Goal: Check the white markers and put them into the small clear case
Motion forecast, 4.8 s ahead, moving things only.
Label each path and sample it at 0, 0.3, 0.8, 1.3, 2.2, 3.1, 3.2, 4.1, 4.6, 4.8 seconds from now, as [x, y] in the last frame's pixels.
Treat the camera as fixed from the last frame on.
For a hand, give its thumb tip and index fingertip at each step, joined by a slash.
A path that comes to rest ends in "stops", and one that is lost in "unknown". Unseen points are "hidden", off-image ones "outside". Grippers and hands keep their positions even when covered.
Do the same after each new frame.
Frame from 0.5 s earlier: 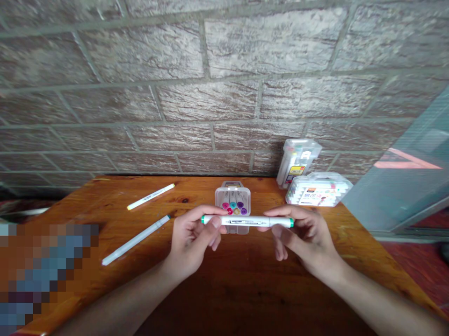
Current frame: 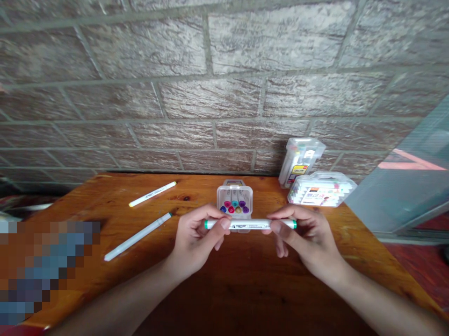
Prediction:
white marker with green ends: [250, 224] [251, 223] [252, 219] [252, 222] [251, 224] [251, 219] [251, 218] [251, 210] stops
left hand: [229, 219]/[228, 225] [232, 218]/[230, 222] [229, 218]/[233, 215] [236, 225]/[233, 221] [233, 223]/[234, 222] [227, 216]/[231, 215] [227, 215]/[231, 215] [219, 207]/[227, 203] [213, 203]/[225, 200] [212, 203]/[225, 199]
right hand: [270, 223]/[269, 223] [270, 220]/[269, 221] [272, 218]/[268, 213] [271, 221]/[267, 214] [272, 218]/[273, 232] [270, 219]/[267, 218] [273, 217]/[267, 214] [283, 208]/[275, 205] [289, 203]/[274, 201] [289, 204]/[274, 201]

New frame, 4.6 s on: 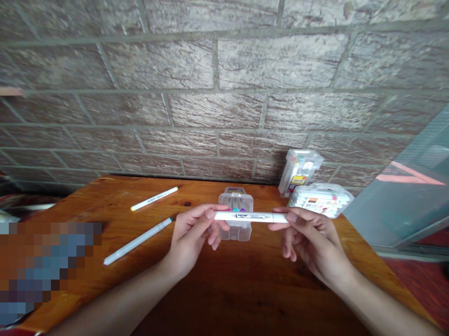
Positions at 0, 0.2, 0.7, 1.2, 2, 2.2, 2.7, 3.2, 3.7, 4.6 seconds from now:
left hand: [216, 210]/[227, 207] [215, 210]/[227, 206] [213, 210]/[226, 205] [212, 211]/[226, 205] [232, 220]/[229, 216] [234, 224]/[230, 220] [233, 224]/[230, 220] [232, 223]/[230, 219] [225, 218]/[230, 212] [216, 211]/[226, 205]
right hand: [288, 213]/[274, 210] [288, 214]/[274, 210] [290, 215]/[275, 208] [292, 212]/[276, 207] [274, 225]/[273, 220] [268, 226]/[273, 222] [270, 228]/[271, 221] [270, 226]/[271, 222] [277, 221]/[275, 216] [287, 215]/[275, 209]

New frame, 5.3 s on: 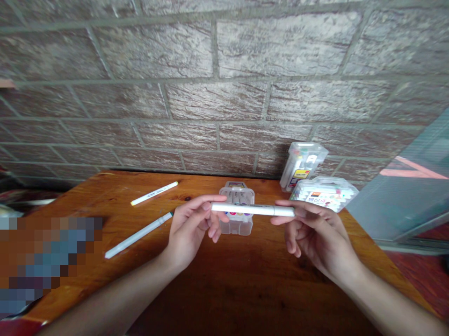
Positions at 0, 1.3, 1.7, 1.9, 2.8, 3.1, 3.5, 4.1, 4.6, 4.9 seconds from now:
white marker with green ends: [253, 209] [254, 208] [254, 212] stops
left hand: [213, 204]/[225, 197] [217, 206]/[228, 199] [227, 210]/[229, 207] [235, 218]/[230, 214] [238, 221]/[231, 217] [237, 219]/[230, 216] [237, 219]/[231, 217] [235, 219]/[230, 217] [234, 217]/[231, 213] [231, 214]/[231, 211]
right hand: [295, 208]/[279, 200] [293, 204]/[281, 201] [281, 213]/[276, 208] [274, 220]/[277, 213] [272, 222]/[275, 217] [273, 224]/[275, 216] [271, 224]/[275, 218] [272, 222]/[274, 216] [275, 222]/[276, 214] [277, 217]/[275, 211]

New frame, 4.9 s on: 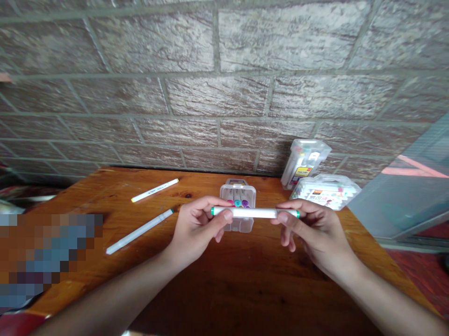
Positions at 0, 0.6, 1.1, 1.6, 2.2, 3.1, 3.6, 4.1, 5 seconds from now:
white marker with green ends: [255, 213] [253, 204] [252, 204] [253, 203] [253, 204] [255, 208] [256, 212] stops
left hand: [233, 212]/[232, 208] [219, 200]/[224, 195] [215, 199]/[225, 196] [215, 199]/[224, 195] [214, 201]/[227, 197] [229, 207]/[231, 201] [238, 217]/[236, 210] stops
right hand: [278, 215]/[277, 209] [289, 203]/[278, 198] [292, 203]/[280, 198] [294, 201]/[278, 195] [296, 200]/[281, 197] [282, 210]/[278, 208] [272, 220]/[276, 214] [275, 214]/[275, 213] [274, 218]/[272, 212]

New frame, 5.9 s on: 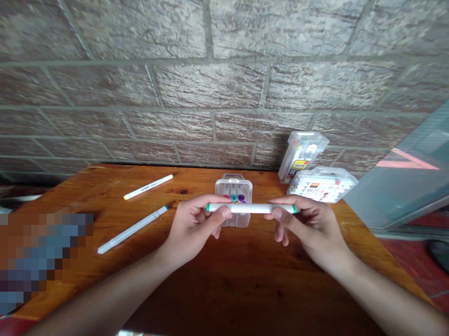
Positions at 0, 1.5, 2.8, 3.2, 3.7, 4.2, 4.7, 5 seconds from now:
white marker with green ends: [251, 208] [251, 200] [251, 198] [251, 198] [250, 199] [252, 208] stops
left hand: [232, 210]/[233, 203] [213, 197]/[225, 191] [210, 194]/[224, 187] [210, 194]/[224, 188] [220, 197]/[224, 191] [233, 209]/[228, 205] [230, 208]/[227, 205] [234, 213]/[228, 211]
right hand: [271, 211]/[268, 207] [290, 197]/[277, 194] [294, 193]/[281, 189] [295, 192]/[281, 191] [286, 197]/[278, 194] [272, 211]/[276, 207] stops

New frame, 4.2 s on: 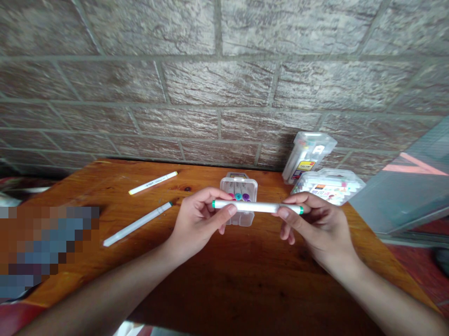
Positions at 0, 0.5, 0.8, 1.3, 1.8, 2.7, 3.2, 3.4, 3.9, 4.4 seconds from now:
white marker with green ends: [257, 207] [257, 207] [256, 209] [257, 208] [258, 208] [258, 204] [256, 202] [256, 199] stops
left hand: [238, 207]/[233, 203] [235, 207]/[232, 203] [239, 212]/[233, 210] [236, 208]/[234, 207] [238, 211]/[234, 207] [229, 203]/[233, 198] [224, 199]/[233, 193] [223, 196]/[231, 190] [218, 192]/[229, 186] [216, 192]/[229, 185]
right hand: [277, 210]/[281, 207] [279, 211]/[280, 207] [275, 212]/[279, 207] [280, 208]/[279, 206] [278, 211]/[280, 206] [285, 205]/[281, 201] [289, 201]/[282, 198] [292, 198]/[283, 195] [296, 195]/[286, 194] [298, 194]/[286, 195]

